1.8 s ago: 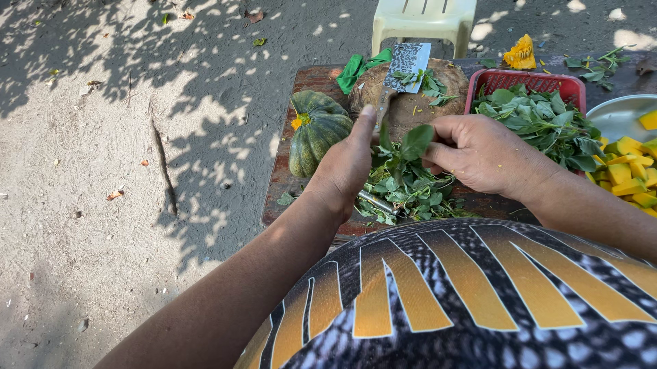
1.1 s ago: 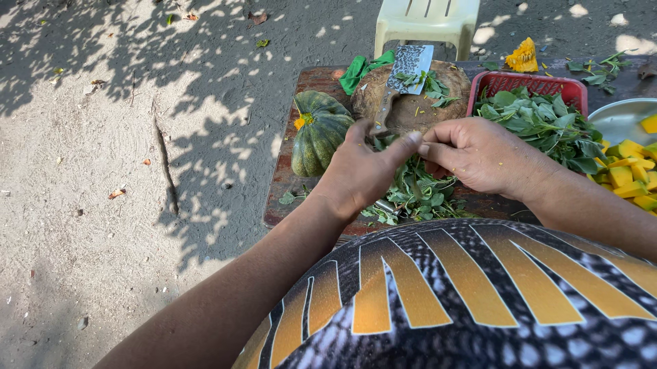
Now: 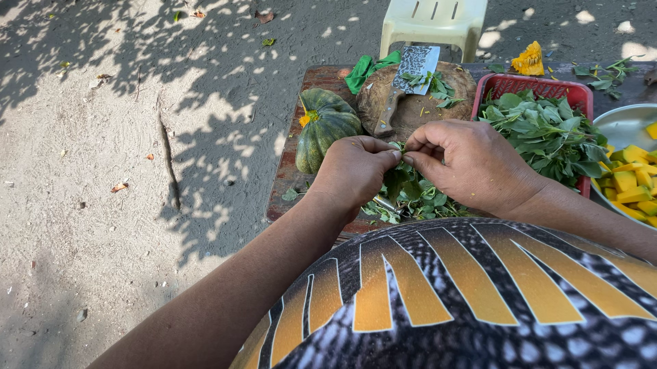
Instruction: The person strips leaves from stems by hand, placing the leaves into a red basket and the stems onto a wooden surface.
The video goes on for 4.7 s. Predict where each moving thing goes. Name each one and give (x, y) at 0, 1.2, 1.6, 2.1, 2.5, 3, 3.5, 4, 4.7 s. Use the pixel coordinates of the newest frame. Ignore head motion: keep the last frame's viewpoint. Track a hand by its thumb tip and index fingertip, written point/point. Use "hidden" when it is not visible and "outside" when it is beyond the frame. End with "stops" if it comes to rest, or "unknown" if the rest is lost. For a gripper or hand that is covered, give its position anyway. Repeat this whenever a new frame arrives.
leafy green sprig: (400, 169) (403, 161) (408, 168) (410, 169) (412, 158) (420, 171) (416, 179) (412, 156) (412, 163)
left hand: (398, 155)/(399, 160) (402, 161)/(400, 159) (402, 149)/(405, 158) (395, 154)/(400, 163) (423, 165)/(411, 164) (423, 158)/(426, 171) (428, 166)/(426, 173) (415, 161)/(410, 167) (407, 145)/(412, 152)
right hand: (408, 161)/(411, 147) (414, 159)/(416, 147) (430, 131)/(418, 145) (425, 141)/(419, 157) (416, 150)/(419, 161) (419, 150)/(419, 151) (428, 158)/(433, 151) (438, 130)/(425, 142) (434, 132)/(434, 152)

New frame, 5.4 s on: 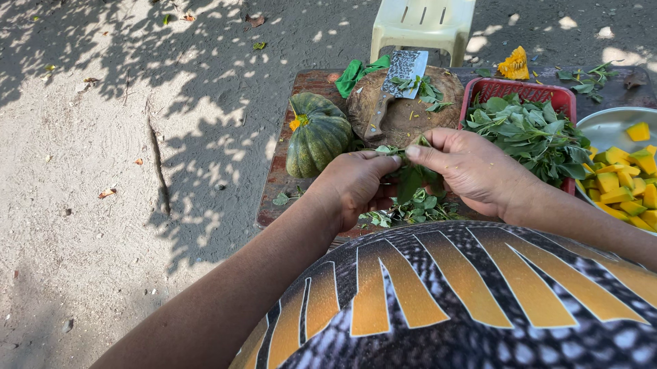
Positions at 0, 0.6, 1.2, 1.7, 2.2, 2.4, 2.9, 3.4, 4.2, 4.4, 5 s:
leafy green sprig: (407, 170) (517, 124) hidden hidden hidden hidden hidden hidden hidden hidden hidden
leafy green sprig: hidden hidden (440, 177) (406, 114) (378, 135) (385, 133) (400, 166) (395, 154) (384, 153) (382, 156) (380, 147)
left hand: (397, 160)/(400, 168) (364, 196)/(367, 185) (343, 197)/(347, 197) (375, 145)/(379, 156) (378, 146)/(384, 147) (384, 146)/(388, 146) (403, 141)/(363, 110) (396, 164)/(392, 160) (374, 149)/(374, 159) (381, 151)/(383, 161) (385, 155)/(381, 166)
right hand: (417, 144)/(410, 158) (516, 145)/(546, 137) (448, 185)/(448, 178) (420, 120)/(418, 126) (415, 150)/(407, 159) (413, 157)/(407, 167) (416, 164)/(415, 171) (418, 179)/(413, 180) (407, 156)/(410, 154) (399, 153)/(408, 151) (425, 151)/(424, 142)

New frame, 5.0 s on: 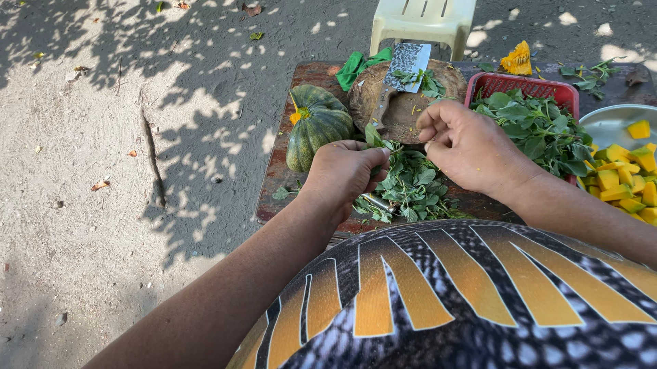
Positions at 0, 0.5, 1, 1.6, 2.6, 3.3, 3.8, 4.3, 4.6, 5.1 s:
leafy green sprig: (382, 144) (391, 136) (388, 152) (395, 168) (393, 167) (389, 163) (390, 170) stops
left hand: (387, 152)/(383, 163) (391, 154)/(388, 156) (380, 146)/(386, 157) (396, 149)/(400, 153) (395, 149)/(399, 151) (387, 146)/(397, 154) (399, 155)/(396, 148) (387, 131)/(392, 145) (392, 150)/(389, 144) (390, 152)/(385, 141)
right hand: (427, 148)/(427, 139) (407, 153)/(412, 144) (414, 144)/(408, 147) (421, 143)/(414, 150) (413, 143)/(422, 142) (402, 147)/(400, 158) (407, 147)/(403, 140) (408, 159)/(410, 148) (411, 155)/(408, 147) (404, 149)/(405, 151)

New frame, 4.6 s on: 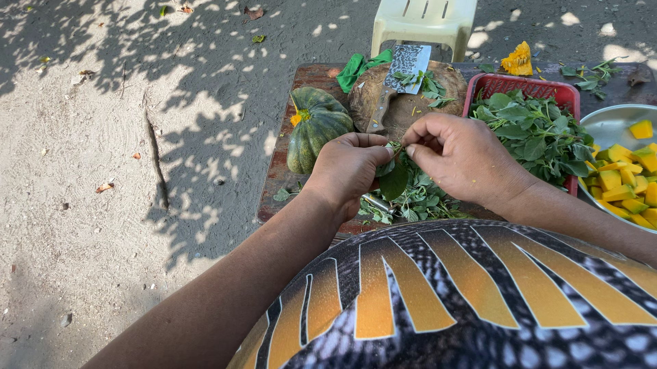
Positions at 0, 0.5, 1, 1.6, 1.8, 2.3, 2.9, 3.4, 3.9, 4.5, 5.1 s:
leafy green sprig: (393, 167) (392, 169) (392, 161) (406, 171) (404, 167) (399, 163) (395, 158) (395, 157) (407, 170) (531, 113) hidden
left hand: (391, 150)/(389, 143) (389, 152)/(384, 141) (391, 157)/(387, 140) (411, 167)/(406, 168) (406, 166)/(401, 166) (403, 166)/(403, 162) (392, 167)/(388, 160) (394, 170)/(394, 163) (402, 178)/(400, 177) (383, 165)/(388, 161) (375, 196)/(375, 198)
right hand: (410, 155)/(408, 147) (403, 149)/(405, 150) (421, 127)/(413, 151) (415, 140)/(412, 150) (411, 147)/(412, 144) (410, 150)/(412, 149) (407, 158)/(406, 147) (407, 160)/(407, 152) (422, 165)/(410, 165) (541, 126)/(533, 132) (400, 177)/(426, 164)

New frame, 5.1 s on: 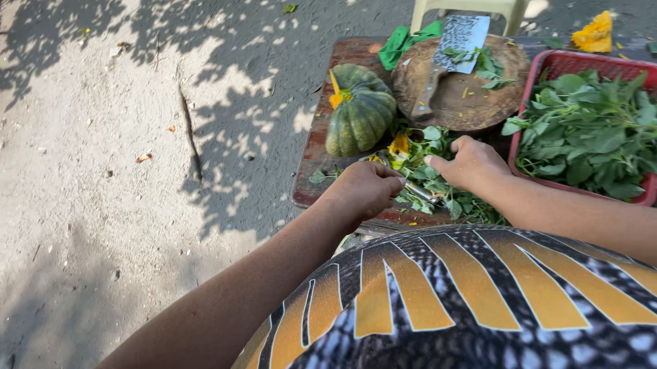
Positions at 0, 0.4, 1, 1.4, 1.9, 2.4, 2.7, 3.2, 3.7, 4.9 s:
bunch of leafy green stems: (447, 179) (447, 138) (448, 178) (448, 178) hidden hidden hidden hidden hidden hidden
small leafy green sprig: hidden hidden hidden hidden (420, 174) (417, 151) (432, 152) (435, 149) (430, 152) (421, 121)
left hand: (404, 183)/(403, 185) (379, 177)/(380, 179) (387, 177)/(390, 171) (397, 185)/(403, 180) (403, 166)/(404, 163) (405, 179)/(410, 150) (422, 156)/(416, 148) (424, 158)/(416, 148) (415, 144)/(413, 147) (414, 126)/(408, 123)
right hand: (430, 162)/(460, 148) (458, 136)/(453, 137) (467, 182)/(471, 172) (450, 174)/(450, 170) (427, 187)/(429, 177) (433, 162)/(429, 155) (455, 156)/(451, 151) (448, 160)/(449, 162) (452, 150)/(447, 155) (459, 103)/(455, 96)

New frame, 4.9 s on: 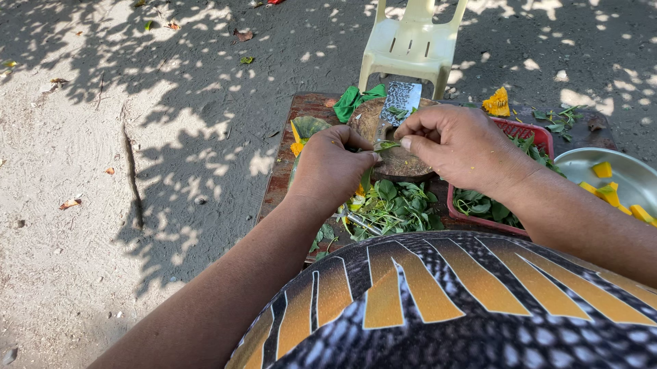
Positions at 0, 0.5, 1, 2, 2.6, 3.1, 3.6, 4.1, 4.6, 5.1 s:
left hand: (373, 160)/(368, 157) (377, 161)/(371, 157) (375, 151)/(370, 152) (372, 145)/(368, 149) (379, 151)/(371, 143) (383, 155)/(375, 142) (379, 151)/(369, 145) (379, 164)/(378, 158) (380, 164)/(381, 158) (377, 158)/(377, 151)
right hand: (408, 143)/(404, 138) (398, 154)/(400, 145) (391, 154)/(405, 140) (388, 150)/(394, 151) (396, 147)/(397, 148) (396, 150)/(401, 148) (395, 151)/(396, 151) (416, 141)/(410, 137) (404, 149)/(403, 150) (421, 133)/(413, 157)

